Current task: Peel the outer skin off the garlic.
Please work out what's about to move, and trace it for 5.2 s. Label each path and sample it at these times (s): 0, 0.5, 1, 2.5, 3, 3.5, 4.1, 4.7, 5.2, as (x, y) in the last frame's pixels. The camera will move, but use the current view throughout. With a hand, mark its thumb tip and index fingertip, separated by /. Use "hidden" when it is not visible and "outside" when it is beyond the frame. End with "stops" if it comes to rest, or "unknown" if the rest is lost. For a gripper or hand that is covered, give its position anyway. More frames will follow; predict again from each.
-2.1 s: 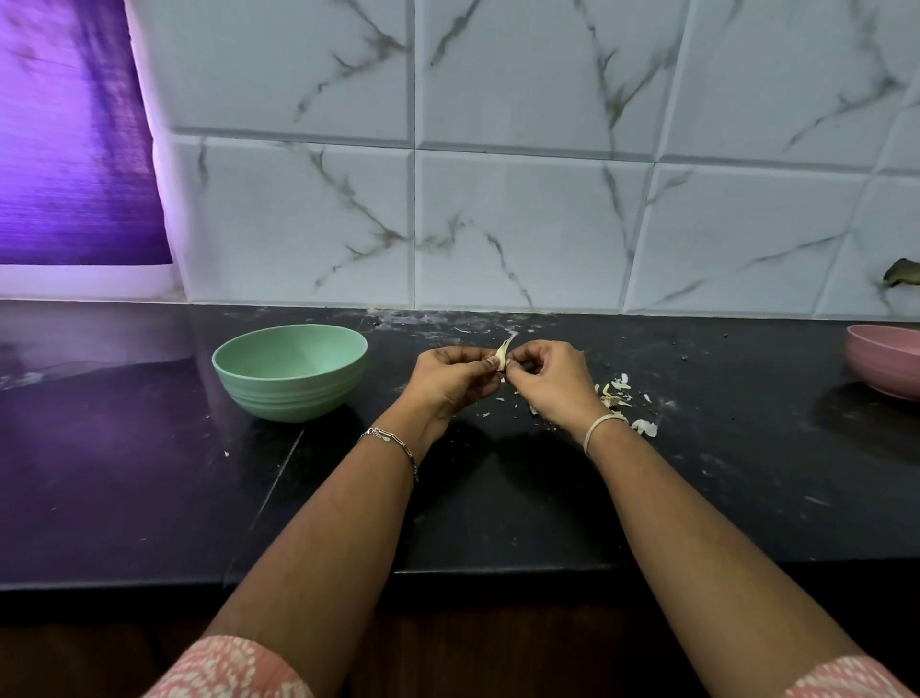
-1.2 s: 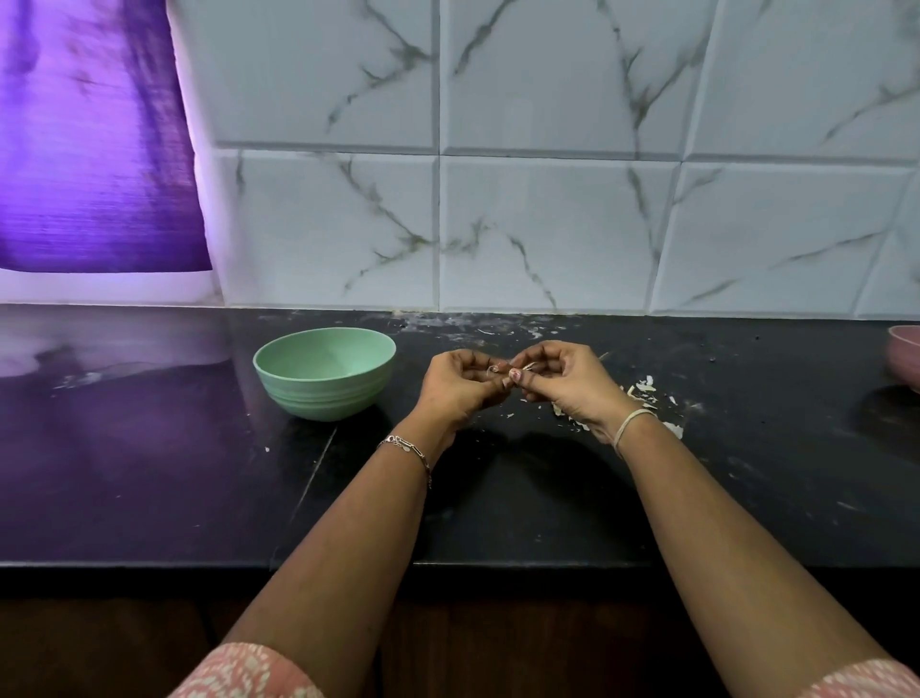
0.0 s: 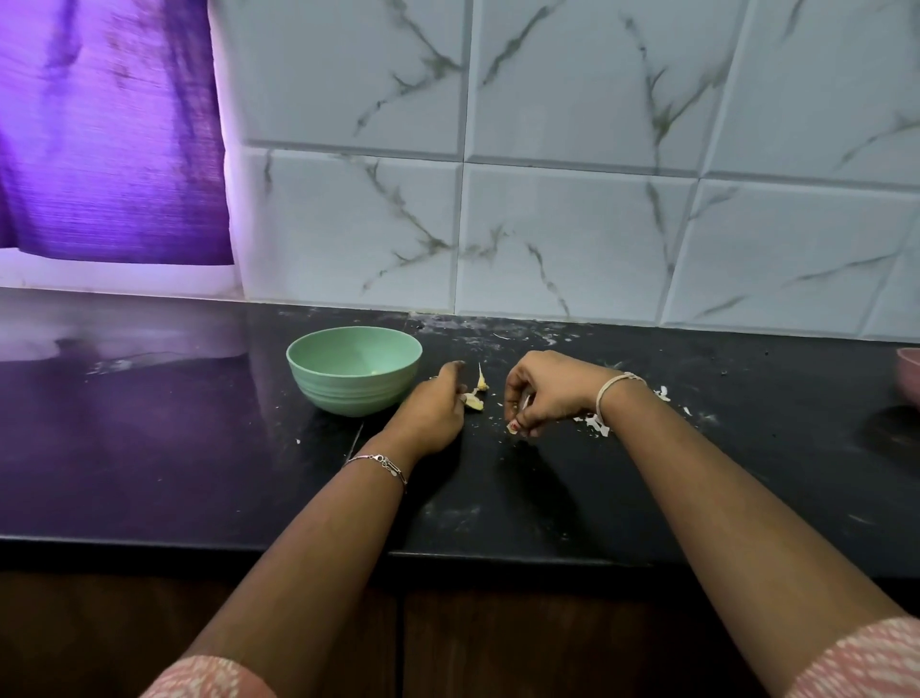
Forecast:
garlic clove: (513, 430) (516, 339) (522, 425) (543, 361) (546, 363) (541, 359) stops
left hand: (455, 396)/(460, 360) (459, 397)/(453, 356) (465, 401)/(465, 359) (547, 359)/(548, 349) (543, 363)/(542, 356) (539, 365)/(539, 359) (541, 362)/(538, 358) (538, 362)/(540, 357) (532, 357)/(539, 362)
right hand: (517, 425)/(513, 423) (516, 338)/(514, 335) (530, 415)/(528, 421) (546, 355)/(546, 364) (550, 363)/(549, 365) (548, 356)/(543, 359) (548, 363)/(543, 364) (541, 361)/(541, 365) (542, 358)/(541, 359)

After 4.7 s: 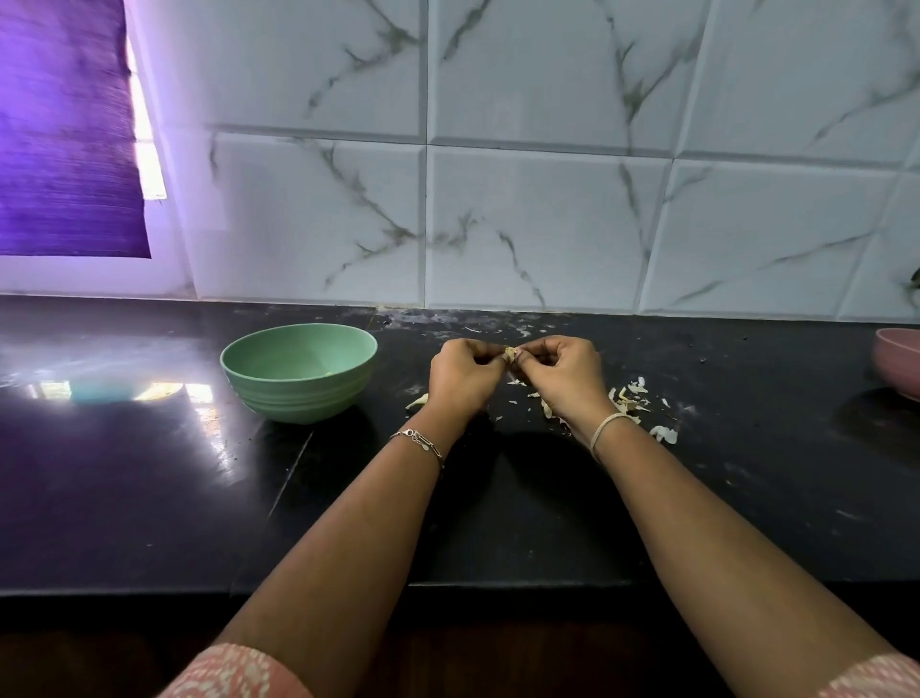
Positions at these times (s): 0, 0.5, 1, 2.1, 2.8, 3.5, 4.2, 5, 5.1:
garlic clove: (510, 354) (507, 352) (504, 345) (509, 348) (503, 351) (507, 355) (516, 374) stops
left hand: (506, 356)/(509, 351) (499, 351)/(507, 356) (505, 343)/(503, 352) (507, 353)/(510, 350) (505, 358)/(502, 350) (506, 364)/(512, 345) (503, 375)/(537, 353) (510, 376)/(543, 338) (509, 376)/(542, 340)
right hand: (509, 355)/(509, 359) (510, 352)/(509, 353) (507, 339)/(507, 351) (541, 343)/(541, 340) (573, 365)/(571, 364) (575, 370)/(570, 366) (560, 356)/(569, 349) (543, 346)/(568, 337) (559, 345)/(571, 336)

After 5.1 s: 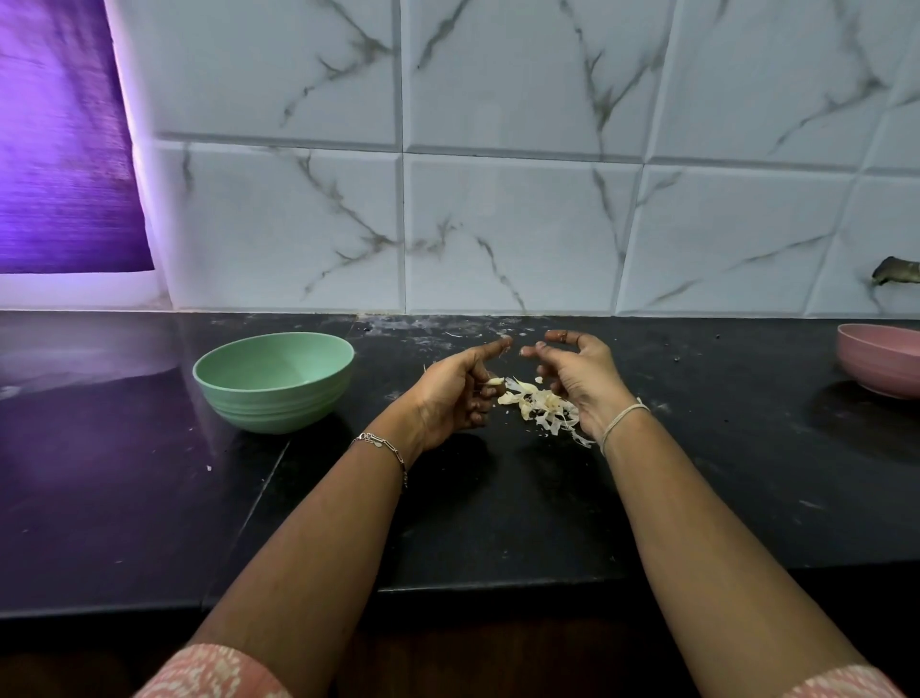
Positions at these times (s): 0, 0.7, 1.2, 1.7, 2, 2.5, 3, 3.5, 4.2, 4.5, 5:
garlic clove: (494, 381) (496, 384) (494, 357) (401, 298) (289, 366) hidden hidden hidden hidden hidden hidden
garlic clove: hidden hidden hidden (408, 408) (408, 408) (411, 416) (440, 384) (429, 381) (435, 381) (439, 378) (441, 375)
left hand: (486, 379)/(517, 344) (487, 381)/(521, 346) (498, 361)/(490, 356) (388, 298)/(405, 288) (272, 354)/(305, 358) (375, 345)/(406, 325) (422, 391)/(436, 391) (432, 387)/(428, 388) (434, 380)/(432, 386) (430, 372)/(434, 380) (433, 369)/(429, 375)
right hand: (534, 348)/(546, 339) (516, 355)/(531, 344) (534, 369)/(541, 355) (510, 378)/(519, 388) (477, 386)/(465, 382) (417, 415)/(407, 407) (445, 395)/(445, 383) (432, 390)/(435, 385) (443, 391)/(437, 383) (445, 384)/(440, 379) (440, 381)/(446, 375)

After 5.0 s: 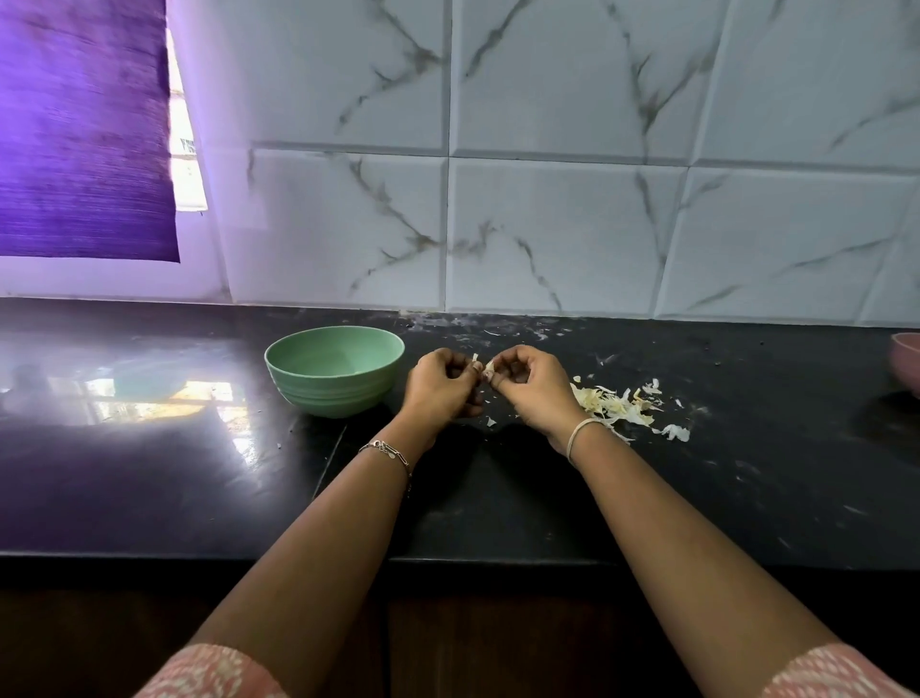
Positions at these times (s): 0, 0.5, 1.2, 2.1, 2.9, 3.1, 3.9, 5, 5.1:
garlic clove: (486, 370) (507, 354) (550, 329) (586, 345) (578, 350) (582, 348) (580, 352) (622, 335) (624, 335)
left hand: (478, 364)/(474, 370) (480, 365)/(478, 371) (511, 339)/(510, 349) (520, 377)/(548, 372) (527, 375)/(546, 367) (527, 374)/(546, 365) (514, 373)/(537, 368) (533, 440)/(483, 397) (543, 425)/(489, 387)
right hand: (484, 375)/(490, 370) (512, 345)/(516, 346) (559, 324)/(564, 325) (597, 350)/(597, 343) (585, 346)/(581, 349) (588, 346)/(584, 346) (586, 349)/(583, 348) (628, 338)/(623, 332) (632, 338)/(626, 332)

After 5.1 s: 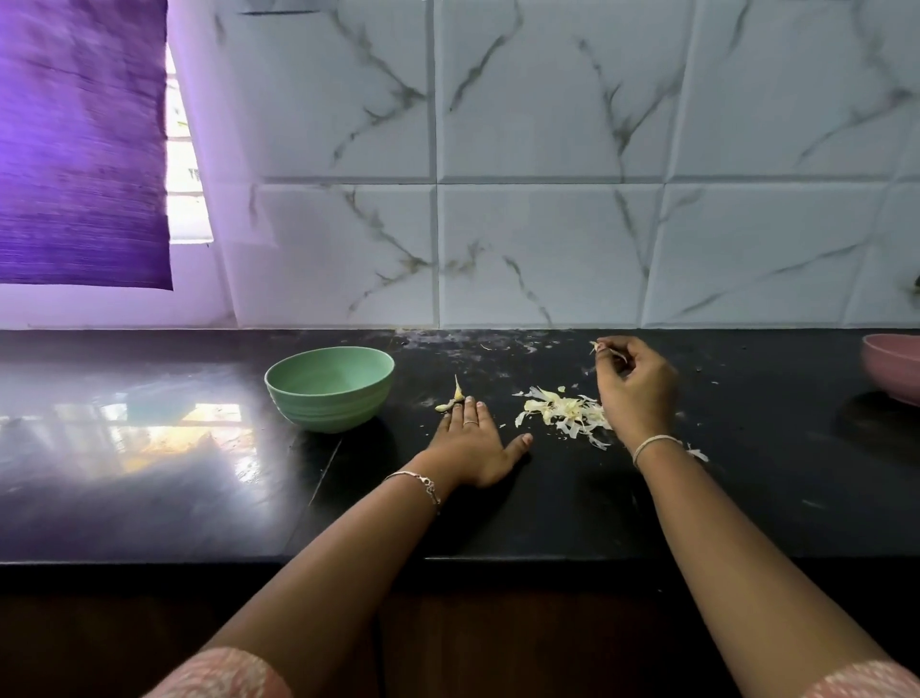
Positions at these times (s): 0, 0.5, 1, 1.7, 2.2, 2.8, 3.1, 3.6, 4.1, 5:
garlic clove: (597, 347) (573, 351) (679, 387) (657, 373) (605, 369) (621, 357) (579, 351) (493, 374) (470, 423) (490, 434)
pile of garlic peels: (569, 413) (574, 411) (585, 413) (585, 408) (589, 411) (530, 408) stops
left hand: (525, 433)/(476, 399) (557, 402)/(541, 383) (536, 389)/(532, 389) (527, 400)/(517, 380) (516, 393)/(524, 371) (514, 391)/(505, 403) (520, 387)/(537, 382) (486, 372)/(483, 373) (434, 392)/(447, 390) (437, 401)/(437, 381)
right hand: (604, 349)/(600, 344) (577, 353)/(577, 335) (697, 384)/(693, 398) (668, 367)/(667, 382) (614, 364)/(605, 375) (630, 354)/(618, 360) (585, 360)/(582, 354) (494, 371)/(494, 377) (469, 416)/(477, 420) (487, 431)/(496, 429)

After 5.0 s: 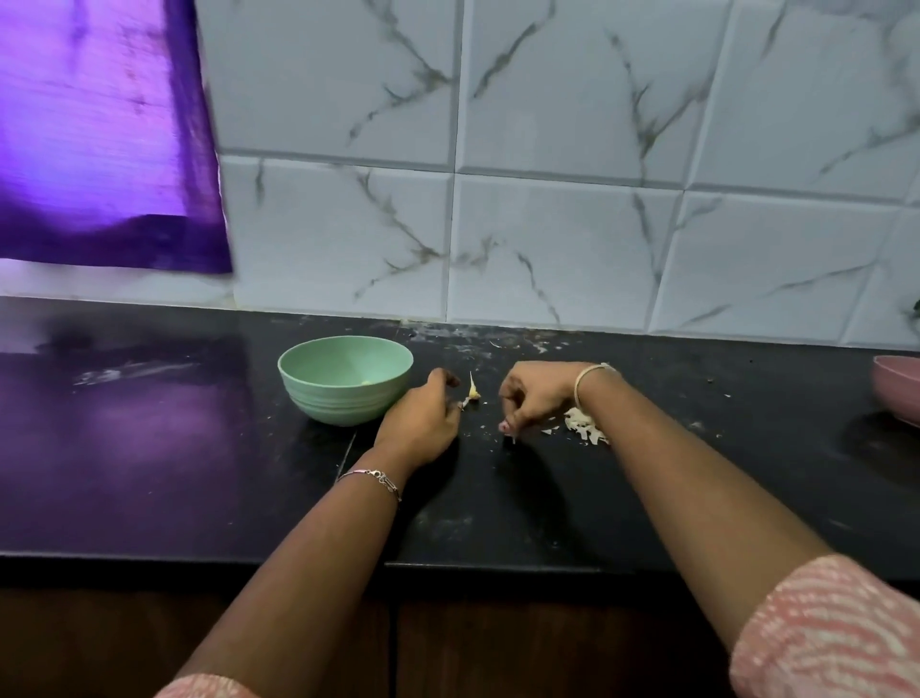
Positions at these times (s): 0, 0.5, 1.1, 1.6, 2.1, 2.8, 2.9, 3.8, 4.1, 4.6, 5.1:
garlic clove: (509, 435) (494, 368) (524, 359) (531, 358) (530, 358) (526, 359) (525, 358) (532, 371) (535, 373) (530, 366) (532, 355)
left hand: (455, 398)/(454, 377) (494, 393)/(480, 363) (533, 366)/(521, 361) (534, 364)/(526, 359) (529, 360)/(530, 365) (533, 368)/(530, 366) (528, 368)/(529, 368) (536, 383)/(529, 378) (543, 374)/(532, 375) (528, 372)/(529, 373) (527, 354)/(525, 356)
right hand: (505, 432)/(515, 430) (498, 371)/(493, 369) (534, 356)/(535, 354) (535, 351)/(535, 356) (536, 347)/(534, 352) (533, 351)/(529, 353) (532, 351)/(530, 354) (571, 353)/(566, 365) (528, 367)/(530, 374) (528, 353)/(524, 358) (536, 347)/(532, 350)

